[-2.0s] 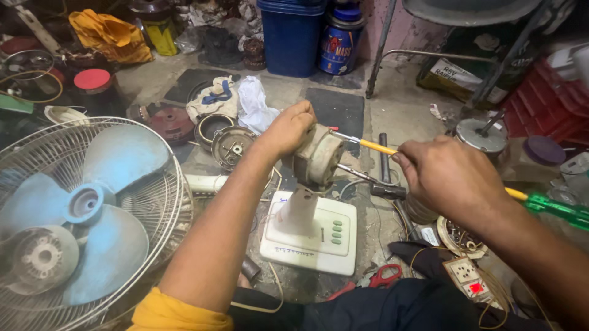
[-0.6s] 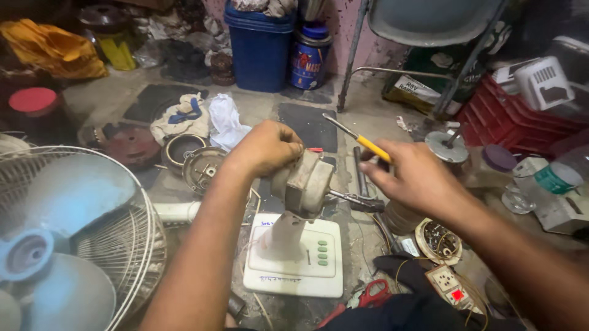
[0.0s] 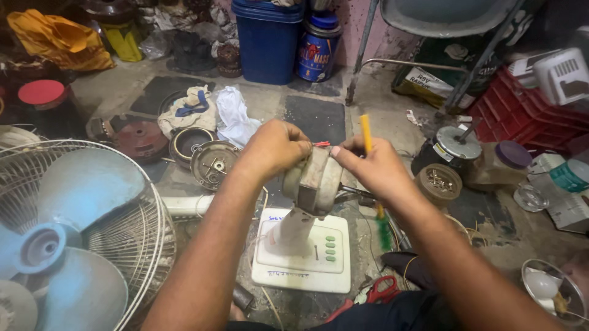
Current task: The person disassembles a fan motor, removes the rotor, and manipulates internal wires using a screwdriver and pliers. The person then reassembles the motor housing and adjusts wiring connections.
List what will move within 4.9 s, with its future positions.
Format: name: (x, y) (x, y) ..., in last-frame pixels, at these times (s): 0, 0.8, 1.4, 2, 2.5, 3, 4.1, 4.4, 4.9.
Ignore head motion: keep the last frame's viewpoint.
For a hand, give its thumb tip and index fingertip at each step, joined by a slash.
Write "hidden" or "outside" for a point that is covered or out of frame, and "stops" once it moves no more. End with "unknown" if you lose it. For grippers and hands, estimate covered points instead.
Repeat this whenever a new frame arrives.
yellow screwdriver with green handle: (372, 170) (368, 163) (363, 162) (368, 165) (370, 165) (408, 155) (427, 167) (443, 184) (433, 253)
long thin metal bolt: hidden hidden hidden (331, 157) (333, 153) (356, 145) (384, 154) (402, 169) (391, 222)
left hand: (307, 147)/(306, 148) (306, 148)/(306, 150) (306, 149)/(305, 152) (306, 149)/(305, 153) (306, 152)/(305, 154) (311, 135)/(314, 131) (361, 153)/(362, 143) (382, 170)/(382, 157) (376, 227)/(380, 215)
right hand: (334, 152)/(336, 155) (336, 151)/(339, 158) (335, 151)/(339, 161) (336, 153)/(336, 154) (335, 153)/(338, 152) (370, 152)/(369, 153) (395, 148)/(394, 153) (407, 159)/(395, 131) (411, 223)/(401, 214)

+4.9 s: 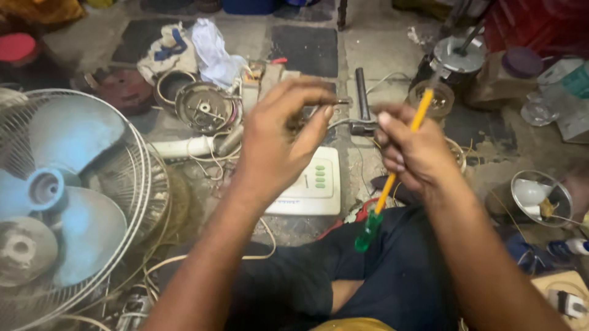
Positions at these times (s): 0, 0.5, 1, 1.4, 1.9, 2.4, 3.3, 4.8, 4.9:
yellow screwdriver with green handle: (405, 147) (409, 206) (399, 211) (396, 224) (387, 215) (380, 219) (384, 157) (383, 163) (370, 176)
long thin metal bolt: (339, 101) hidden hidden hidden hidden (305, 180) (304, 175) stops
left hand: (327, 111)/(331, 98) (317, 218)/(315, 218) (321, 222)/(319, 218) (329, 220)/(327, 221) (326, 217)/(324, 218) (308, 180)/(304, 175) (259, 125)/(261, 55) (262, 123)/(267, 54) (262, 123)/(268, 55)
right hand: (382, 118)/(376, 111) (396, 231)/(393, 224) (398, 233)/(388, 225) (388, 251)/(382, 240) (384, 265)/(382, 243) (382, 232)/(380, 217) (440, 196)/(432, 165) (433, 195)/(422, 170) (425, 201)/(412, 177)

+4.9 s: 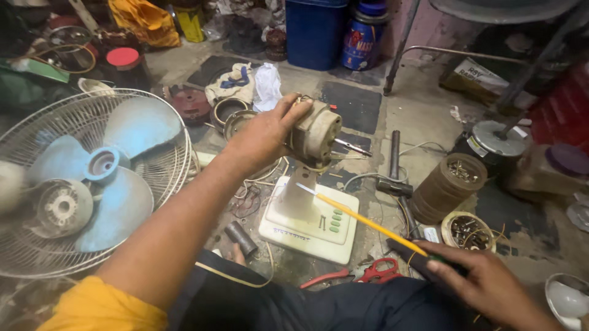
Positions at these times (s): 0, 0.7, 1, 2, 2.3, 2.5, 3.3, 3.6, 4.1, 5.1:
yellow screwdriver with green handle: (382, 230) (400, 211) (396, 213) (424, 220) (426, 218) (430, 221) (416, 199) (413, 189) (405, 187) (419, 200)
beige metal fan motor: (313, 131) (314, 128) (315, 125) (319, 124) (322, 127) (322, 126) (321, 130) (320, 125) (319, 125) (335, 126)
left hand: (292, 155)/(310, 102) (304, 165)/(305, 90) (300, 159)/(304, 88) (292, 149)/(308, 89) (285, 132)/(310, 91) (284, 132)/(311, 92) (287, 133)/(309, 95) (287, 139)/(310, 89) (283, 142)/(307, 91) (301, 143)/(306, 146)
right hand: (433, 268)/(424, 241) (448, 256)/(444, 226) (444, 256)/(438, 227) (497, 263)/(478, 239) (495, 261)/(480, 242) (500, 264)/(481, 246) (467, 232)/(463, 214) (464, 228)/(461, 202) (445, 212)/(451, 199) (450, 225)/(454, 210)

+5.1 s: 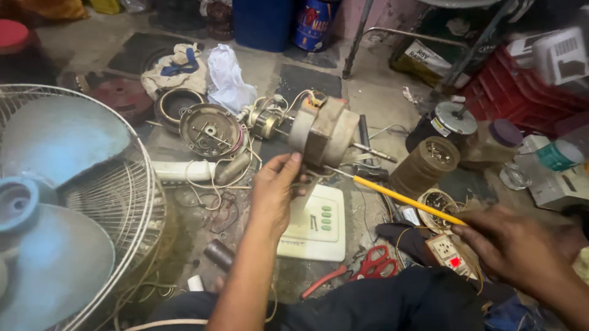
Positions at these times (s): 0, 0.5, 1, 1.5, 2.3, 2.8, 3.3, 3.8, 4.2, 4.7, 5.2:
yellow screwdriver with green handle: (423, 207) (427, 201) (432, 194) (427, 192) (430, 190) (432, 187) (429, 192) (404, 237) (342, 209) (389, 212) (390, 213)
left hand: (295, 158)/(298, 159) (298, 157)/(300, 159) (298, 160)/(300, 159) (300, 162)/(302, 163) (299, 164)/(303, 165) (300, 165)/(303, 165) (299, 165)/(303, 165) (297, 165)/(299, 165) (298, 167)/(299, 165) (337, 189)/(341, 182) (339, 192)/(340, 183)
right hand: (461, 231)/(460, 215) (439, 214)/(443, 199) (419, 196)/(429, 183) (409, 191)/(408, 181) (399, 188)/(401, 176) (396, 188)/(401, 175) (388, 189)/(386, 175) (383, 206)/(374, 200) (330, 173)/(335, 175) (371, 190)/(372, 186) (369, 189)/(367, 193)

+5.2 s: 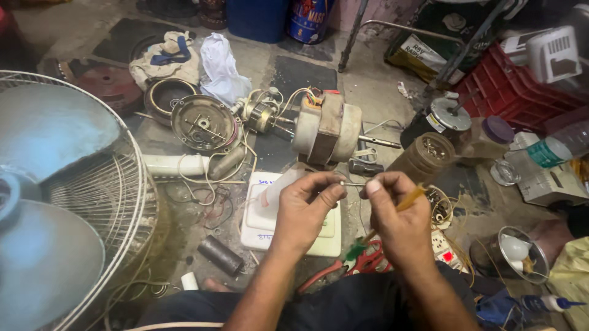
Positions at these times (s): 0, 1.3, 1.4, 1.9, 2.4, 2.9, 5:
yellow screwdriver with green handle: (394, 211) (383, 223) (389, 234) (409, 317) (371, 269) (374, 234) hidden
beige metal fan motor: (327, 130) (327, 130) (327, 130) (327, 130) (339, 139) (318, 126) (293, 133)
long thin metal bolt: (354, 185) (352, 196) (340, 206) (327, 211) (318, 215) stops
left hand: (341, 189)/(342, 179) (343, 198)/(344, 192) (335, 208)/(333, 206) (317, 218)/(312, 207) (353, 132)/(310, 101) (301, 101)/(307, 100) (277, 94)/(302, 101)
right hand: (373, 186)/(370, 191) (364, 190)/(354, 215) (380, 198)/(359, 211) (376, 282)/(361, 295) (360, 285)/(352, 283) (373, 306)/(383, 270) unknown

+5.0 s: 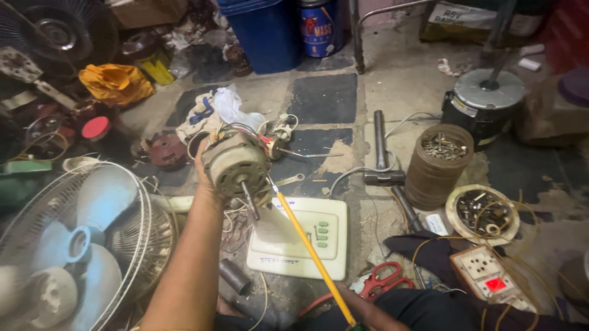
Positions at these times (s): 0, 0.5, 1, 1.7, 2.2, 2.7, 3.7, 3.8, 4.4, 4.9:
yellow screwdriver with green handle: hidden (340, 254) (353, 250) (365, 233) (383, 231) (370, 227) (452, 223) (472, 203) (281, 126) (271, 127)
beige metal fan motor: (236, 165) (238, 168) (239, 170) (242, 162) (242, 162) (244, 161) (278, 163) (278, 164) (281, 167) (261, 168)
left hand: (209, 137)/(235, 135) (208, 140)/(238, 135) (206, 138)/(243, 134) (206, 142)/(237, 134) (206, 137)/(231, 131) (208, 136)/(236, 131) (259, 165)/(263, 150) (260, 163)/(263, 149) (263, 165)/(265, 152) (209, 146)/(243, 148)

